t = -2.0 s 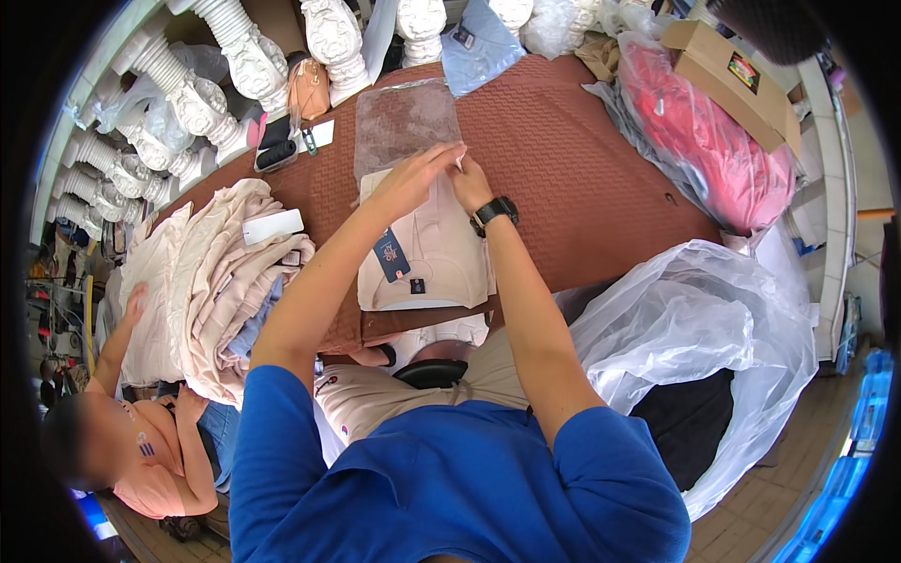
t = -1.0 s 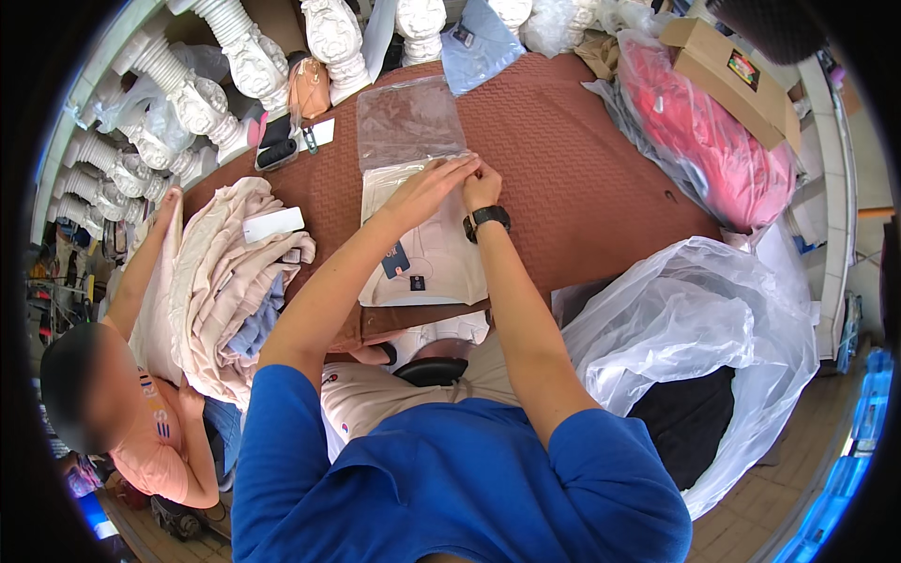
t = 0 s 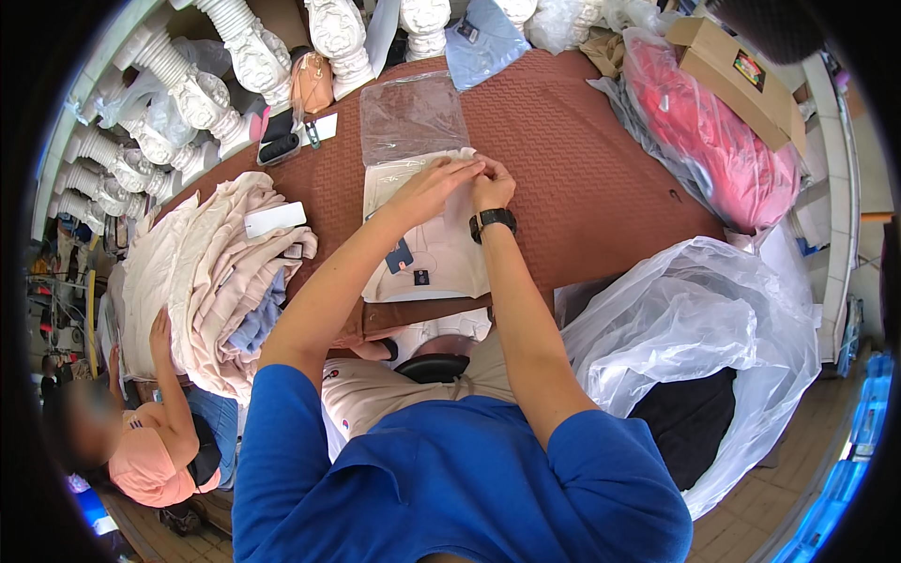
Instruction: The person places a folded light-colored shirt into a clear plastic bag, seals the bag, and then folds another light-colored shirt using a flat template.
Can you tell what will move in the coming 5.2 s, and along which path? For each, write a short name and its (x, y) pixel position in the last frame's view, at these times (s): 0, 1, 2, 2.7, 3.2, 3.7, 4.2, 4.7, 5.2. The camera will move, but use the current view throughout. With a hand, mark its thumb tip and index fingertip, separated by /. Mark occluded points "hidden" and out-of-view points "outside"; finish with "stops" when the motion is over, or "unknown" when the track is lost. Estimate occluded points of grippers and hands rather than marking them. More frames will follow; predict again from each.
folded pale pink shirt with navy tag: (425, 229) (425, 226) (439, 225) (418, 217) (418, 209) (418, 207) (416, 208) (413, 206) (415, 191)
clear plastic garment bag: (414, 122) (415, 122) (407, 132) (407, 132) (407, 132) (405, 128) (398, 136) (400, 128) (393, 126)
left hand: (444, 186)/(483, 162) (430, 198)/(472, 171) (395, 249)/(388, 248) (367, 253)/(392, 240) (430, 247)/(422, 234) (437, 251)/(425, 234) (422, 244)/(399, 237) (420, 254)/(383, 243) (425, 241)/(388, 231)
right hand: (480, 163)/(480, 154) (478, 171)/(490, 166) (467, 233)/(476, 217) (455, 237)/(473, 223) (452, 233)/(476, 220) (485, 176)/(483, 173) (468, 195)/(454, 166) (422, 185)/(404, 167) (418, 174)/(405, 171)

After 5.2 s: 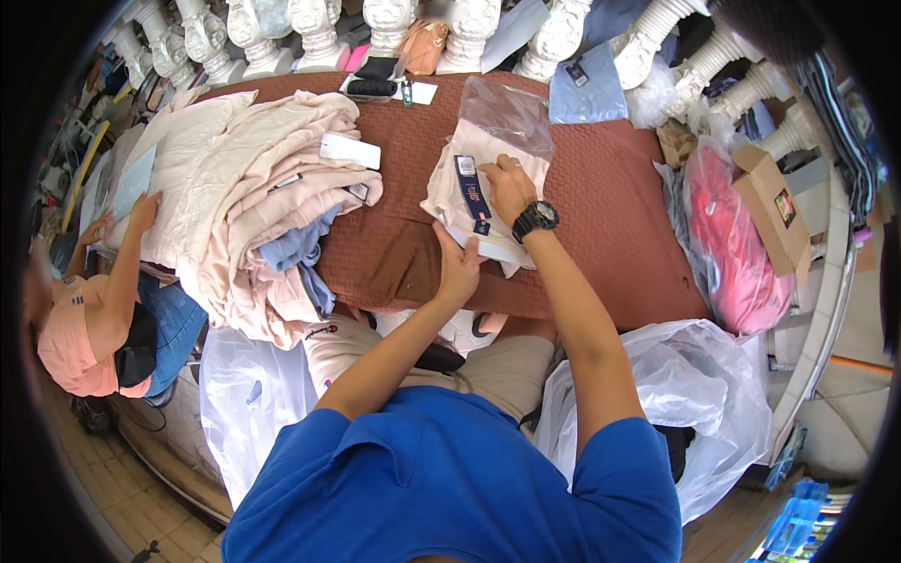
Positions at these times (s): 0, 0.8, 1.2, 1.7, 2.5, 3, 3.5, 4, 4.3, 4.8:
folded pale pink shirt with navy tag: (484, 190) (479, 197) (484, 196) (485, 188) (488, 193) (486, 188) (480, 182) (475, 183) (479, 182) (477, 169)
left hand: (476, 237)/(441, 214) (452, 160)/(447, 149) (465, 160)/(459, 142) (463, 155)/(457, 148) (452, 221)/(437, 205) (428, 197)/(441, 202) (468, 204)/(469, 200) (481, 217)/(478, 202) (484, 217)/(475, 200) (487, 203)/(473, 185)
right hand: (494, 177)/(483, 169) (472, 175)/(467, 160) (478, 169)/(477, 166) (473, 184)/(470, 177) (531, 207)/(548, 202) (521, 222)/(519, 229) (508, 223)/(512, 230) (528, 221)/(546, 209) (521, 190)/(511, 162) (504, 186)/(492, 160)

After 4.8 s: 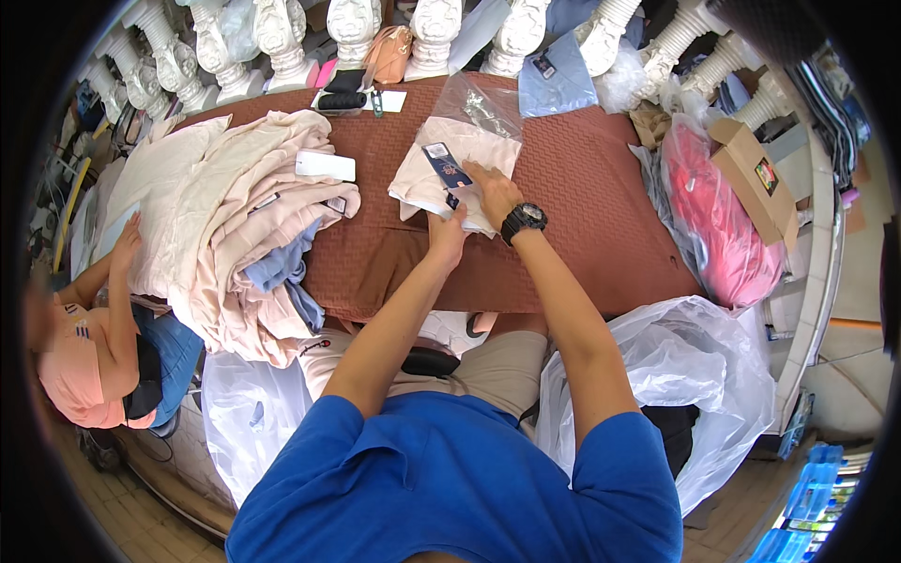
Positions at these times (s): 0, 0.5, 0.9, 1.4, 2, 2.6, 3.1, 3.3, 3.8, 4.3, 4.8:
folded pale pink shirt with navy tag: (456, 172) (460, 176) (464, 176) (460, 177) (461, 176) (460, 178) (465, 169) (465, 166) (476, 169) (458, 140) (438, 180)
clear plastic garment bag: (474, 127) (479, 129) (482, 127) (477, 127) (480, 128) (477, 129) (481, 136) (480, 138) (478, 166) (459, 141) (436, 192)
left hand: (469, 204)/(454, 187) (458, 205)/(451, 191) (459, 208)/(452, 192) (460, 207)/(454, 194) (461, 206)/(452, 192) (463, 208)/(451, 193) (468, 200)/(449, 178) (469, 193)/(450, 174) (462, 192)/(470, 193) (482, 181)/(477, 140) (441, 238)/(439, 199)
right hand: (484, 186)/(470, 161) (466, 193)/(456, 176) (448, 192)/(458, 183) (485, 184)/(475, 158) (472, 178)/(473, 161) (482, 161)/(482, 159) (477, 189)/(465, 165) (473, 195)/(463, 169) (459, 227)/(450, 196) (466, 237)/(472, 198) (456, 275)/(476, 256)

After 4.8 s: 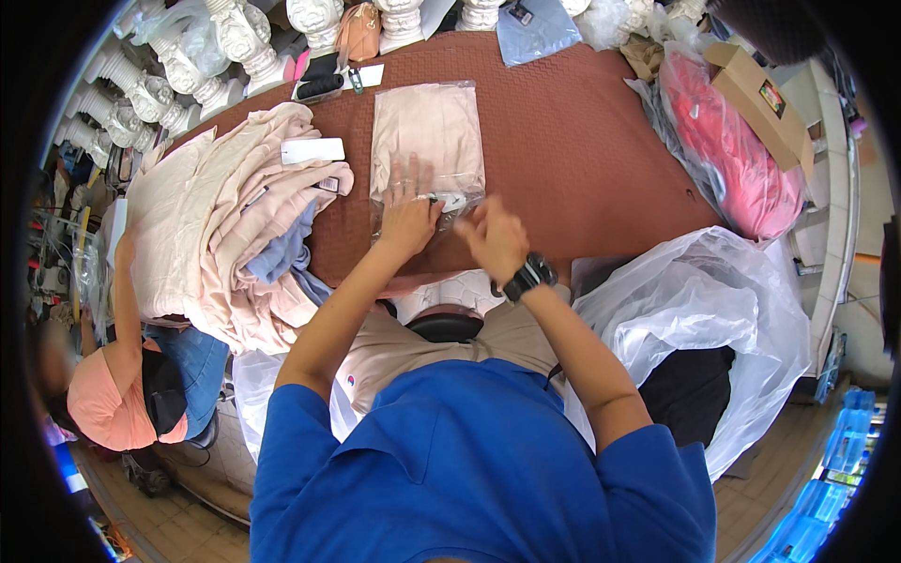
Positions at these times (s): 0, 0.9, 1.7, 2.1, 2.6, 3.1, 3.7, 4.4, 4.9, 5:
clear plastic garment bag: (427, 155) (416, 169) (419, 169) (419, 170) (426, 170) (426, 166) (418, 167) (421, 170) (439, 168) (443, 167)
left hand: (440, 200)/(431, 161) (434, 216)/(416, 182) (454, 217)/(453, 180) (453, 215)/(454, 174) (457, 208)/(482, 177) (460, 208)/(463, 173) (433, 194)/(422, 158) (380, 216)/(375, 193) (397, 204)/(397, 189) (397, 201)/(396, 185)
right hand: (460, 234)/(479, 211) (473, 235)/(474, 213) (485, 231)/(490, 208) (475, 200)/(481, 191) (483, 204)/(486, 201) (481, 204)/(478, 193) (430, 168)/(436, 138) (432, 190)/(429, 170) (437, 209)/(431, 187) (442, 204)/(436, 180)

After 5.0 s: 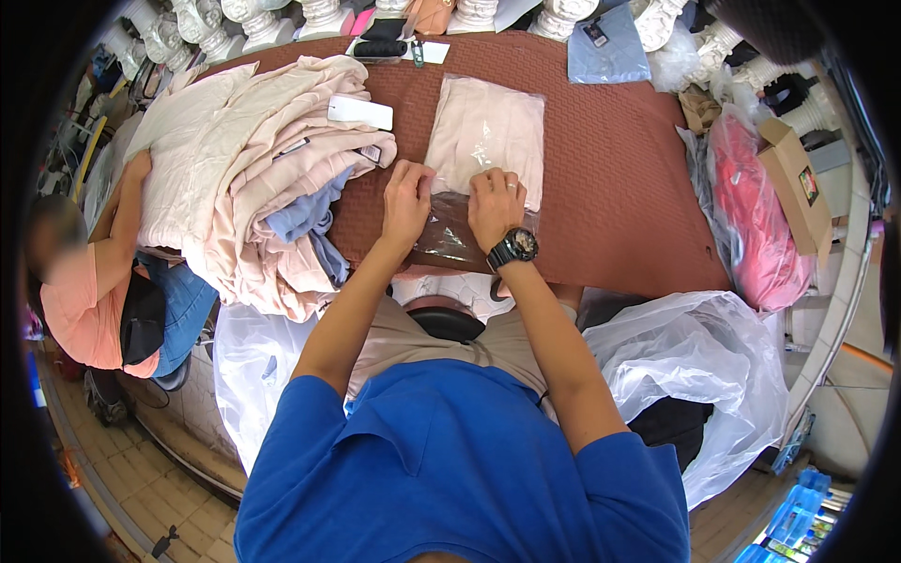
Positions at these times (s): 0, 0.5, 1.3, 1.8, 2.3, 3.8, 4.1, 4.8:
clear plastic garment bag: (484, 165) (480, 165) (480, 165) (477, 167) (480, 164) (469, 158) (475, 160) (468, 152)
left hand: (429, 188)/(432, 171) (429, 182)/(436, 165) (418, 179)/(426, 169) (419, 194)/(416, 184) (443, 191)/(442, 185) (480, 143)/(459, 114) (493, 126)/(471, 107) (502, 128)/(481, 96)
right hand: (474, 201)/(475, 176) (460, 179)/(456, 168) (467, 184)/(462, 175) (489, 207)/(482, 189) (475, 213)/(476, 200) (466, 192)/(466, 181) (461, 197)/(462, 189) (470, 182)/(470, 174)

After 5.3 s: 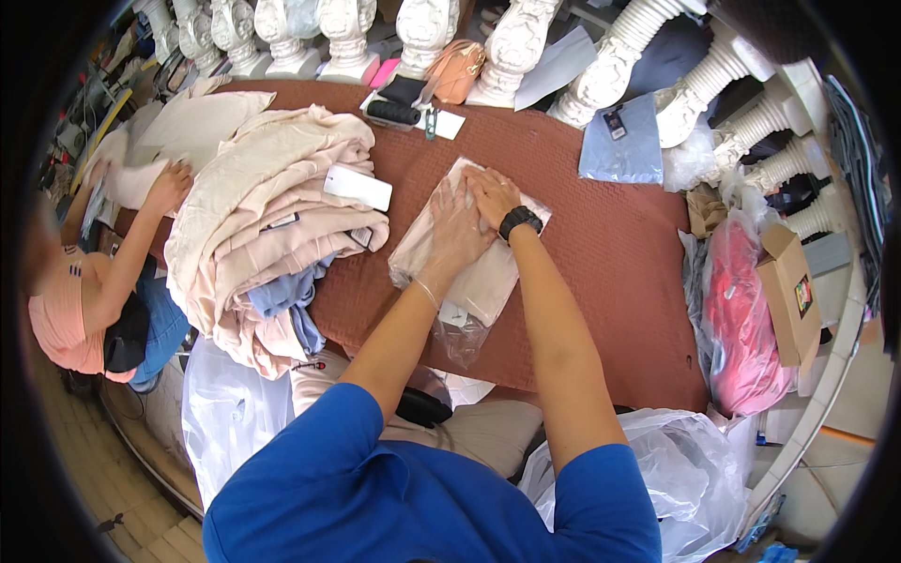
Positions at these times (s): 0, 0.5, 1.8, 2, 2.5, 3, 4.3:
folded pale pink shirt with navy tag: (469, 243) (466, 247) (476, 251) (489, 259) (472, 217) (461, 233) (459, 228)
clear plastic garment bag: (465, 258) (455, 267) (463, 274) (481, 280) (465, 226) (449, 254) (452, 242)
left hand: (495, 227)/(475, 181) (443, 312)/(456, 278) (455, 325)/(468, 315) (458, 302)/(460, 267) (452, 306)/(474, 272) (382, 334)/(376, 302) (429, 312)/(422, 275)
right hand: (472, 180)/(467, 169) (467, 195)/(467, 169) (472, 347)/(486, 340) (498, 318)/(496, 321) (380, 252)/(391, 247) (414, 358)/(418, 328) (406, 313)/(411, 300)

